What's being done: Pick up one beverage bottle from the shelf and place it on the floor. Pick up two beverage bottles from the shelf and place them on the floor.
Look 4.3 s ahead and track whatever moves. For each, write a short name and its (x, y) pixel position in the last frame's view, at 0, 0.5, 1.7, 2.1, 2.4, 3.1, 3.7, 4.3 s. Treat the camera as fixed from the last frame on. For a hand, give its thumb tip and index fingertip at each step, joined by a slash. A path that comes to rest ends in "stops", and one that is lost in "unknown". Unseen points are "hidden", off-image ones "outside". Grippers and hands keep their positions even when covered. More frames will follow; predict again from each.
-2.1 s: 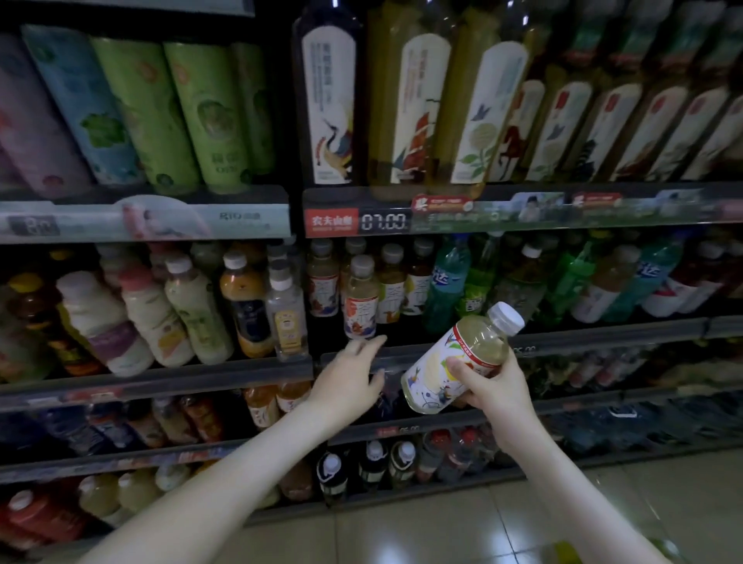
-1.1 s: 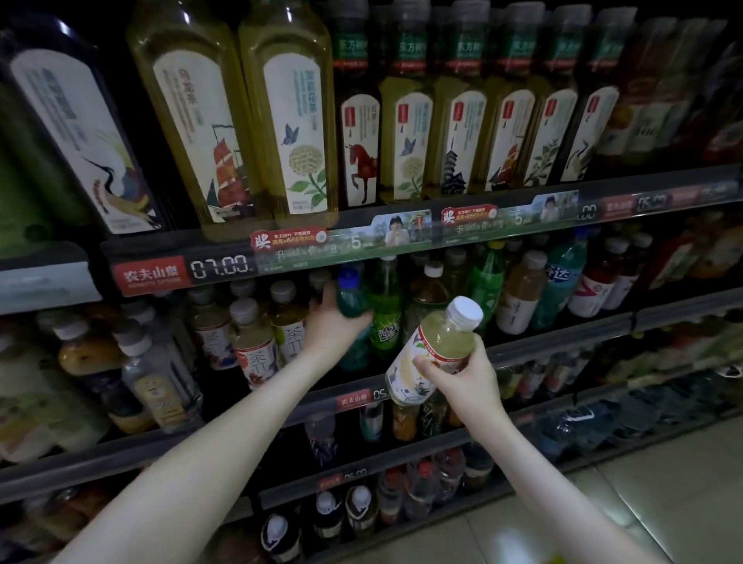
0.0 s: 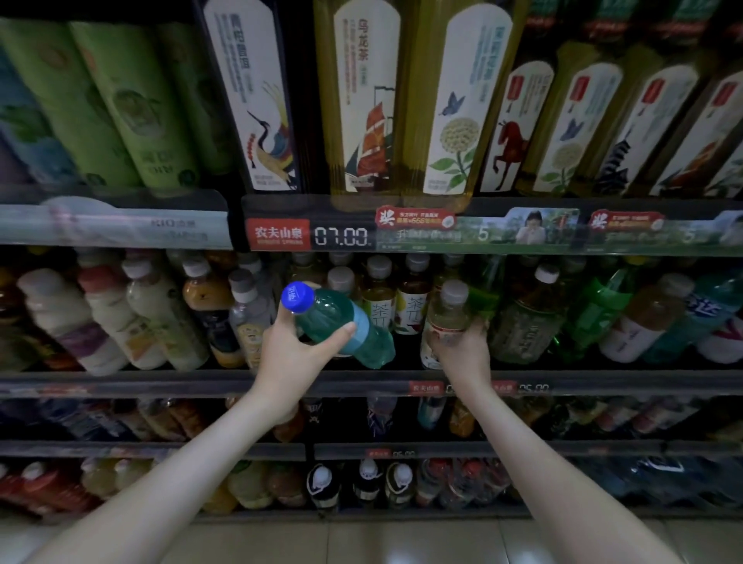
teal Fanta bottle with blue cap: (342, 326) (325, 352) (455, 430) outside outside outside outside outside
teal Fanta bottle with blue cap: (700, 312) (700, 312) (700, 312) (700, 312) (700, 312) (700, 312) outside outside
left hand: (351, 327)/(329, 301) (331, 347)/(309, 321) (469, 407)/(460, 371) (713, 554)/(712, 545) outside outside outside outside
right hand: (424, 333)/(461, 317) (434, 336)/(474, 294) (434, 441)/(460, 386) outside outside outside outside outside

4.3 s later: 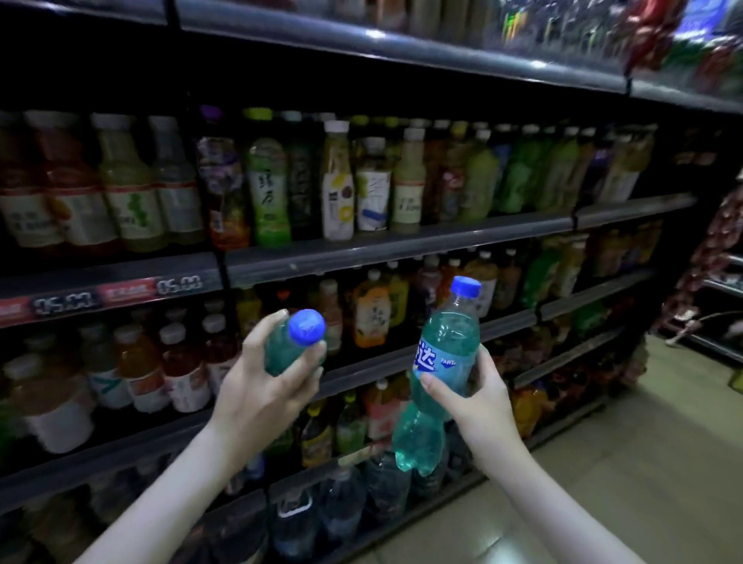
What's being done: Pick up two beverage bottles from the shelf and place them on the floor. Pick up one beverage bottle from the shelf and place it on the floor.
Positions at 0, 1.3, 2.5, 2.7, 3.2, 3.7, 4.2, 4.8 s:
teal Fanta bottle with blue cap: (440, 372) (661, 203) (553, 484) (548, 512) (557, 513) (557, 513) hidden hidden
teal Fanta bottle with blue cap: (290, 347) (625, 195) (538, 491) (536, 524) (547, 516) (547, 516) hidden hidden
left hand: (326, 362)/(328, 332) (626, 200)/(640, 163) (550, 492)/(529, 487) (547, 528)/(529, 522) (565, 508)/(530, 493) (598, 304)/(582, 292) (629, 183)/(627, 168) (607, 191)/(608, 163)
right hand: (420, 380)/(443, 338) (654, 209)/(654, 191) (561, 500)/(548, 482) (552, 526)/(542, 507) (572, 504)/(558, 484) (597, 302)/(589, 294) (633, 181)/(638, 164) (606, 175)/(611, 152)

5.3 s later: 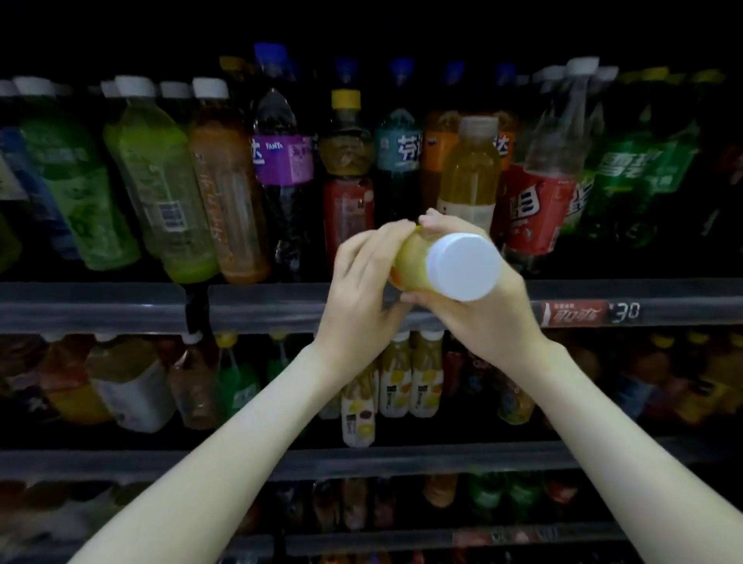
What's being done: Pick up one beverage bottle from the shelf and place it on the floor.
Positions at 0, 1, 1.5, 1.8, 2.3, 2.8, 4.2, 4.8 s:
slim yellow juice bottle with white cap and fruit label: (439, 263) (397, 394) (396, 403) (396, 403) (396, 403) (396, 403) hidden hidden
yellow vitamin water bottle with white label: (471, 186) (471, 186) (471, 186) (471, 186) (465, 201) (410, 251) outside outside
left hand: (413, 273)/(404, 223) (368, 409)/(344, 393) (374, 379)/(365, 345) (355, 275)/(358, 225) (354, 285)/(351, 217) (393, 348)/(356, 235) outside outside
right hand: (404, 284)/(432, 208) (383, 394)/(387, 378) (418, 355)/(416, 339) (434, 216)/(496, 156) (433, 231)/(496, 200) (360, 322)/(401, 247) outside outside

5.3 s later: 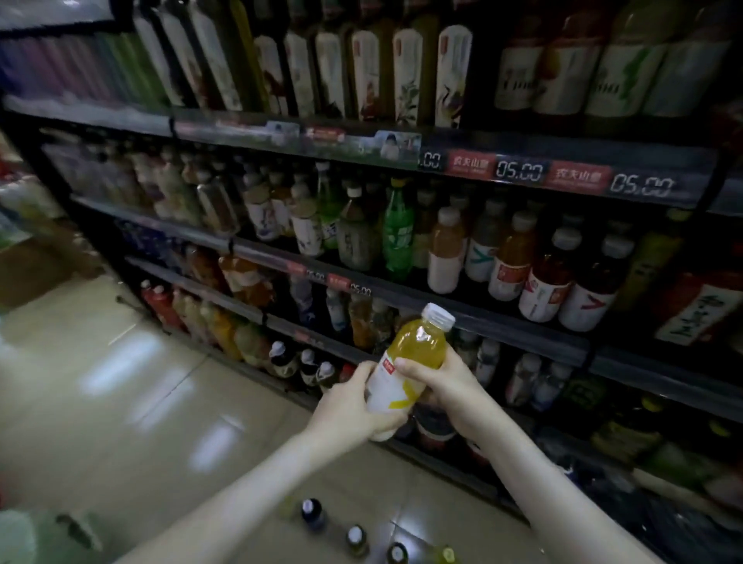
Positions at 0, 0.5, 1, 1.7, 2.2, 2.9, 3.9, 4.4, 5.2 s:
yellow vitamin water bottle with white label: (405, 372) (427, 312) (432, 278) (408, 253) (387, 230) hidden hidden hidden hidden
green Sprite bottle with yellow cap: (398, 230) (398, 230) (404, 220) (306, 222) (339, 258) outside hidden hidden hidden
left hand: (408, 412)/(387, 367) (382, 289)/(382, 271) (415, 235)/(384, 212) (325, 228)/(304, 211) (348, 266)/(341, 243) outside unknown
right hand: (390, 366)/(399, 349) (409, 303)/(444, 295) (406, 280)/(447, 271) (387, 255)/(431, 245) (365, 251)/(395, 233) outside unknown

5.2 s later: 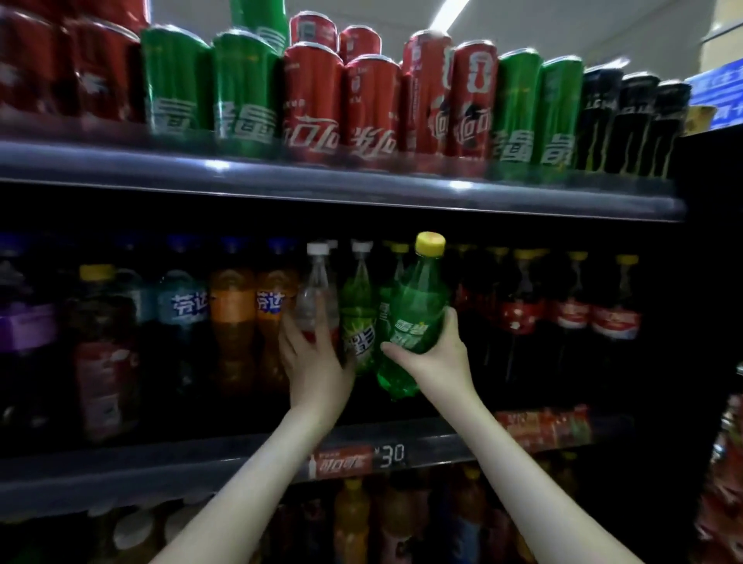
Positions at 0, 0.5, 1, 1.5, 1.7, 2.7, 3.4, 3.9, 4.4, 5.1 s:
green Sprite bottle with yellow cap: (413, 319) (399, 322) (404, 322) (415, 324) (399, 323) (406, 328) stops
orange juice bottle with yellow cap: (351, 521) (351, 521) (351, 521) (351, 521) (351, 521) (351, 521) (351, 553) (355, 532) (335, 531) (335, 531)
left hand: (357, 344)/(311, 288) (370, 354)/(356, 297) (371, 359)/(373, 307) (372, 369)/(363, 311) (373, 371)/(365, 317) outside/(282, 489) outside/(295, 548) outside/(259, 549) (134, 514)/(143, 464) outside
right hand: (381, 344)/(420, 305) (379, 351)/(405, 313) (388, 350)/(410, 310) (399, 353)/(425, 310) (385, 353)/(410, 308) outside/(355, 498) outside/(337, 530) (346, 562)/(344, 495) (192, 540)/(193, 483) (69, 383)/(140, 336)

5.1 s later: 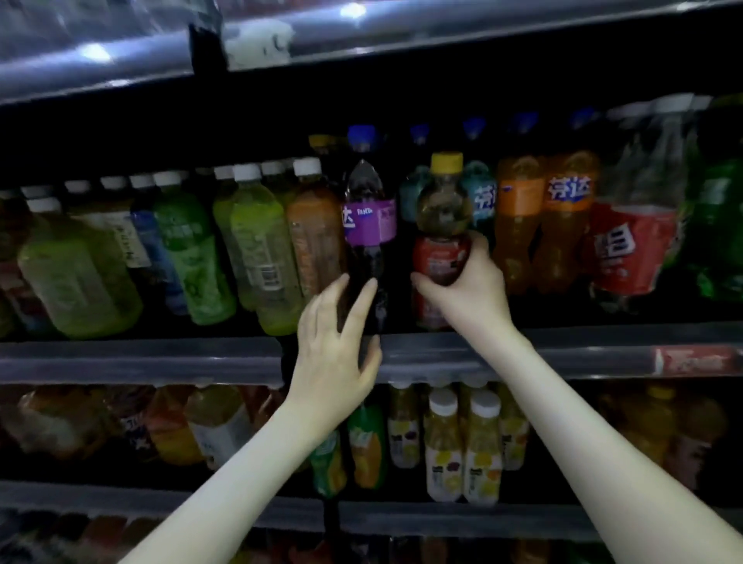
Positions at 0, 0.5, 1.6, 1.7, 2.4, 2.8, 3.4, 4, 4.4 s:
iced tea bottle with red label and yellow cap: (441, 242) (598, 442) (550, 427) (554, 426) hidden hidden hidden hidden hidden
amber tea bottle with white cap: (317, 238) (317, 238) (317, 238) (317, 238) (317, 238) (317, 238) (318, 251) (328, 269) (266, 350)
left hand: (371, 335)/(367, 279) (523, 470)/(519, 412) (484, 465)/(502, 418) (493, 457)/(509, 418) (320, 294)/(303, 245) (323, 287)/(293, 232) (334, 250)/(292, 186) (338, 294)/(293, 225) (253, 409)/(176, 315)
right hand: (412, 274)/(452, 231) (534, 457)/(571, 425) (535, 455)/(566, 409) (543, 452)/(578, 401) (372, 292)/(392, 236) (350, 263)/(384, 223) (343, 271)/(383, 207) (307, 319)/(322, 224) (240, 409)/(264, 309)

